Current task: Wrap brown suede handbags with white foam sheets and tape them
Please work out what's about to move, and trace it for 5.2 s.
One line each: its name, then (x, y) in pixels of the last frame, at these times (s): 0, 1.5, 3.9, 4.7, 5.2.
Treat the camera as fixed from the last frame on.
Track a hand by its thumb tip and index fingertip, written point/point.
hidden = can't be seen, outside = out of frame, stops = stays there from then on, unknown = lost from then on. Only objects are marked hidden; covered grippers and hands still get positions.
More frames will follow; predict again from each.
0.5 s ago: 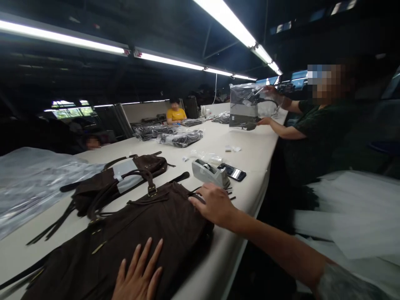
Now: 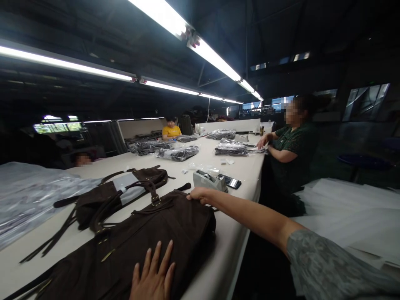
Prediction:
brown suede handbag: (138, 248) (153, 235) (168, 227) (171, 229) (176, 219)
left hand: (166, 268)/(170, 247) (180, 221)/(180, 205) (176, 218)/(169, 223) (197, 216)/(183, 201) (201, 214)/(188, 201)

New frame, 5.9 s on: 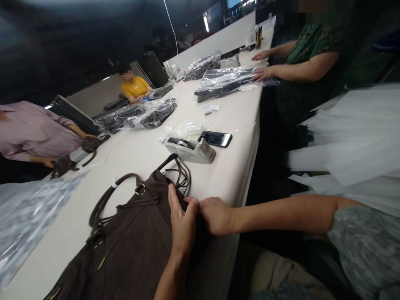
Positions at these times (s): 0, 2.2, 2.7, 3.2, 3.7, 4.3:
brown suede handbag: (138, 246) (119, 282) (128, 271) (131, 262) (123, 269) (125, 277)
left hand: (191, 199)/(171, 187) (85, 282)/(94, 275) (51, 294)/(75, 276) (61, 289)/(74, 280) (48, 291)/(49, 299) outside
right hand: (201, 225)/(187, 206) outside outside outside outside outside

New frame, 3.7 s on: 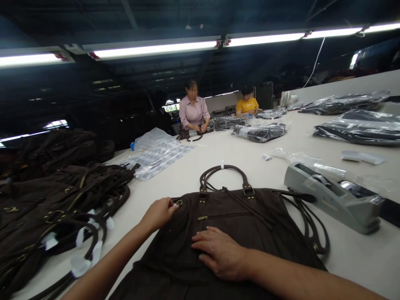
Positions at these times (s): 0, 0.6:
brown suede handbag: (222, 246) (223, 255)
left hand: (177, 207)/(173, 211) (164, 239)/(163, 238)
right hand: (200, 262)/(189, 251) (183, 234)/(171, 216)

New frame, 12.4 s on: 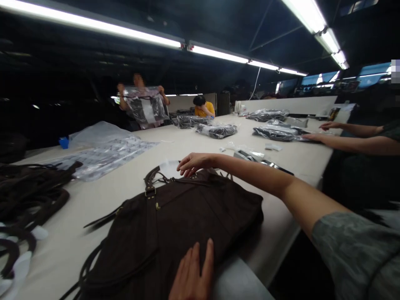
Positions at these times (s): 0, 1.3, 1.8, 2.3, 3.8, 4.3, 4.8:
brown suede handbag: (175, 238) (164, 244) (166, 246) (174, 223) stops
white foam sheet: (238, 282) outside outside (185, 219) (185, 220) (182, 220) (179, 218)
left hand: (194, 267)/(209, 240) (195, 271)/(210, 244) (199, 271)/(209, 243) (185, 287)/(201, 262) (182, 235)/(179, 223) (212, 256)/(202, 223) unknown
right hand: (180, 169)/(179, 171) (254, 272)/(248, 271) outside (197, 211)/(204, 211) (189, 190)/(190, 188) (186, 191)/(186, 186) (185, 189)/(186, 183)

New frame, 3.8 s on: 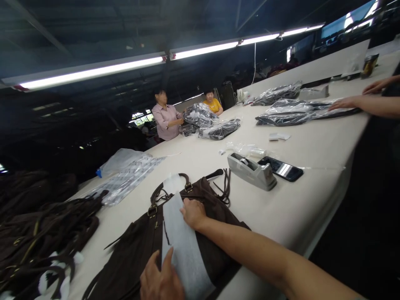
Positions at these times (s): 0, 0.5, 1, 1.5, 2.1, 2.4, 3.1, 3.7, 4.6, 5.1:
white foam sheet: (183, 242) (181, 242) (180, 238) (183, 222) (185, 219) (186, 226) (190, 240) (190, 243) (188, 240) (191, 244)
left hand: (169, 266)/(170, 250) (206, 286)/(193, 248) unknown

